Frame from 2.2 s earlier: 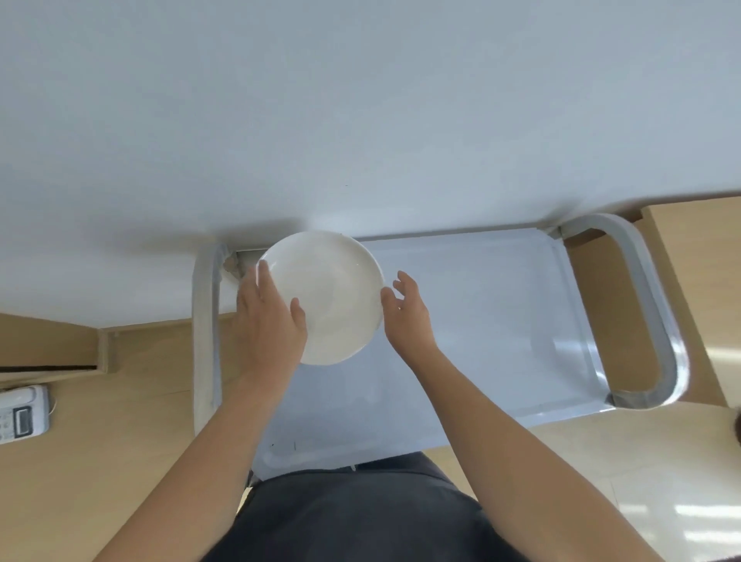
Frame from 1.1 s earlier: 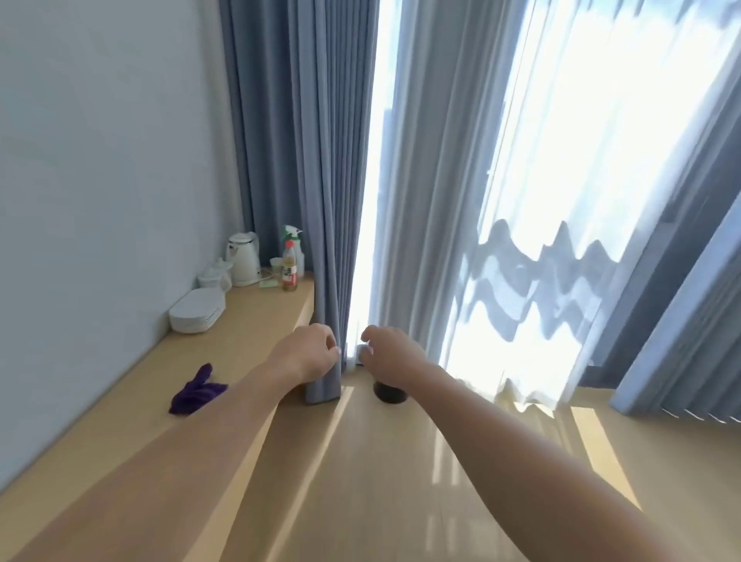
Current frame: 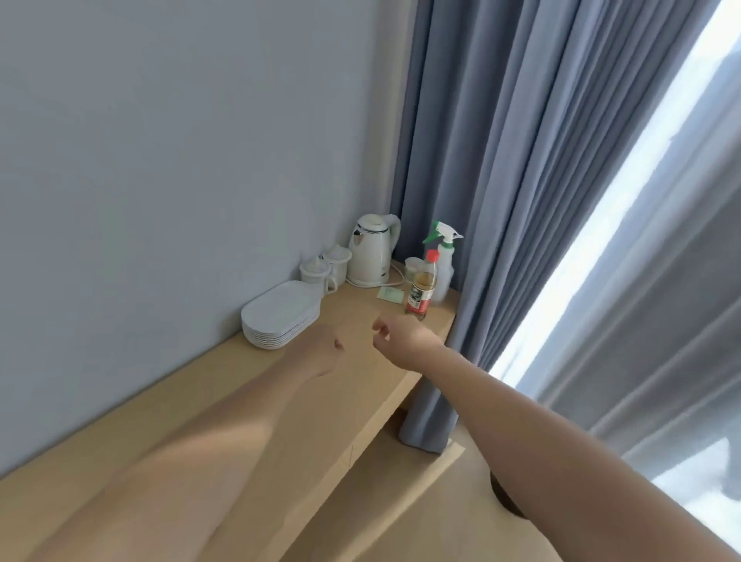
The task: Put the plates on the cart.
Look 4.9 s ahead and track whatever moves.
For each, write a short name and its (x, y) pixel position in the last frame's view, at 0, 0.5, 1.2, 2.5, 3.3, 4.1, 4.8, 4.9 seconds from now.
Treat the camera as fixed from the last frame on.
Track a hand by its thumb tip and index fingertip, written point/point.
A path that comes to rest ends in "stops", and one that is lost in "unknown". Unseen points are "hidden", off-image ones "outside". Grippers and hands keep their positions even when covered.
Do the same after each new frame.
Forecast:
stack of white oblong plates: (280, 313) (280, 313) (280, 313) (279, 335) outside hidden hidden hidden
left hand: (334, 343)/(333, 350) (277, 307)/(266, 314) (266, 322)/(251, 346) (264, 335)/(259, 361) outside unknown
right hand: (376, 334)/(376, 326) (315, 288)/(324, 295) (299, 291)/(306, 293) (300, 310)/(308, 317) outside unknown

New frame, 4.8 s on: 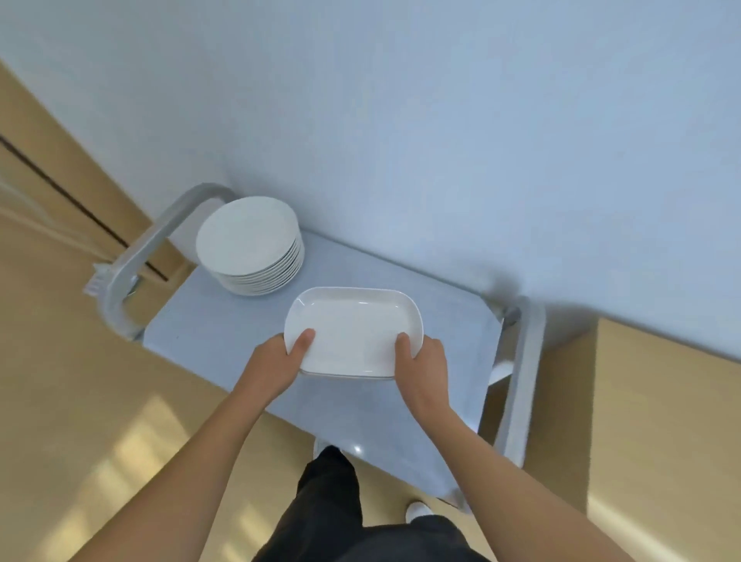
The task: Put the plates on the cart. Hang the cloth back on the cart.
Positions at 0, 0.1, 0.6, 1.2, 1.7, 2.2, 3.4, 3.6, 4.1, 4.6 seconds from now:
stack of white oblong plates: (353, 331) (355, 317) (358, 293) stops
purple cloth: outside outside outside outside outside outside outside outside outside (731, 491)
left hand: (309, 328)/(303, 353) (311, 306)/(305, 326) (319, 271)/(314, 288) (322, 272)/(317, 292) (322, 270)/(310, 287) (329, 297)/(308, 324) outside outside outside (717, 485)/(714, 502)
right hand: (404, 335)/(403, 356) (399, 323)/(398, 342) (386, 298)/(384, 314) (387, 294)/(384, 307) (386, 298)/(380, 317) (409, 304)/(414, 301) outside outside outside outside

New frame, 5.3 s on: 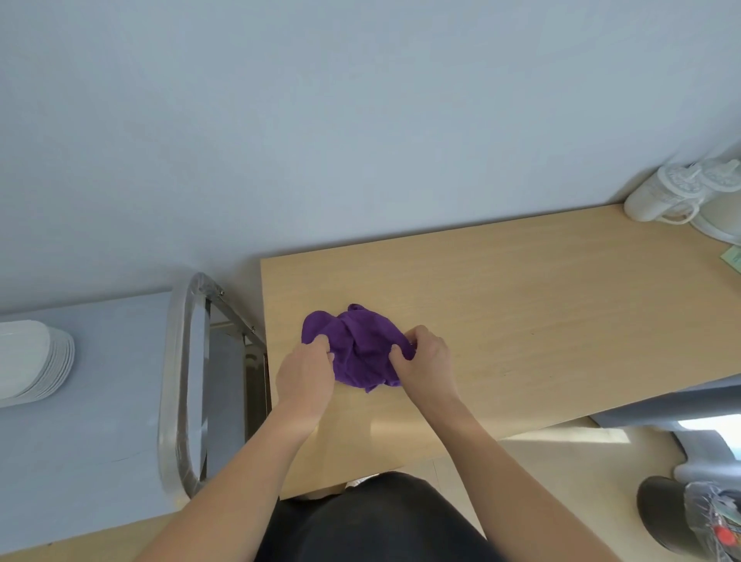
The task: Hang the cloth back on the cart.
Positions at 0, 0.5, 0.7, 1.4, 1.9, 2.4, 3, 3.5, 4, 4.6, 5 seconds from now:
purple cloth: (360, 346) (364, 339) (357, 376) (354, 377) (359, 376) (368, 380) (363, 386) (362, 391) (365, 385) (372, 382) (375, 388)
left hand: (325, 347)/(324, 359) (294, 289)/(299, 287) (306, 337)/(306, 330) (307, 371)/(303, 356) (317, 359)/(315, 342) (319, 383)/(318, 352) (313, 384)/(313, 353) (301, 363)/(309, 336) (305, 360)/(307, 329) (313, 382)/(314, 346) (307, 374)/(310, 342)
right hand: (398, 348)/(403, 349) (422, 331)/(438, 336) (406, 352)/(423, 362) (405, 374)/(410, 378) (422, 366)/(422, 352) (421, 394)/(428, 382) (422, 396)/(427, 410) (440, 384)/(438, 388) (440, 373)/(439, 375) (430, 392)/(435, 399) (445, 382)/(458, 365)

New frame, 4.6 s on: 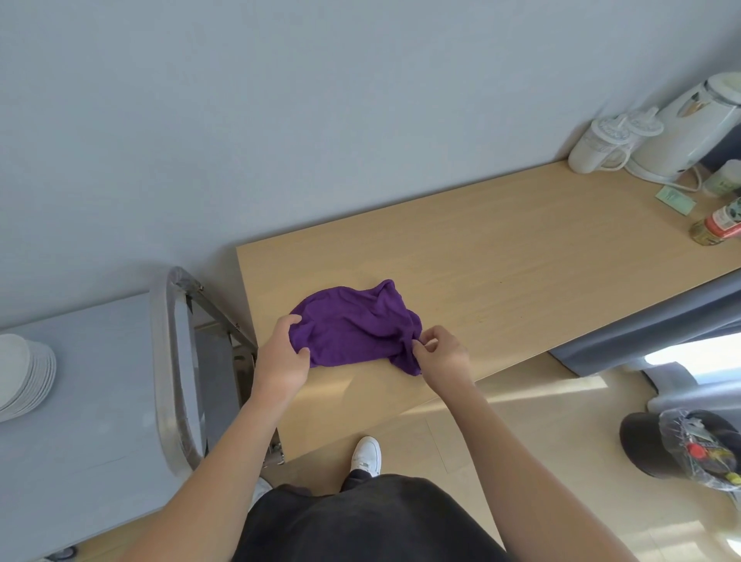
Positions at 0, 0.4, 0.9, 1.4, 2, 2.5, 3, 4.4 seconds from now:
purple cloth: (357, 327) (358, 325) (363, 328) (326, 304) (333, 330) (330, 330) (236, 299) (154, 335)
left hand: (303, 348)/(300, 315) (296, 340)/(295, 311) (296, 342)/(300, 317) (229, 253)/(234, 222) (264, 351)/(261, 329) (246, 338)/(257, 325) (121, 274)/(136, 259) (141, 388)/(137, 392)
right hand: (414, 341)/(419, 347) (424, 326)/(434, 308) (431, 345)/(423, 324) (425, 268)/(420, 242) (416, 335)/(417, 326) (401, 334)/(400, 334) (332, 243)/(318, 233) (190, 385)/(197, 383)

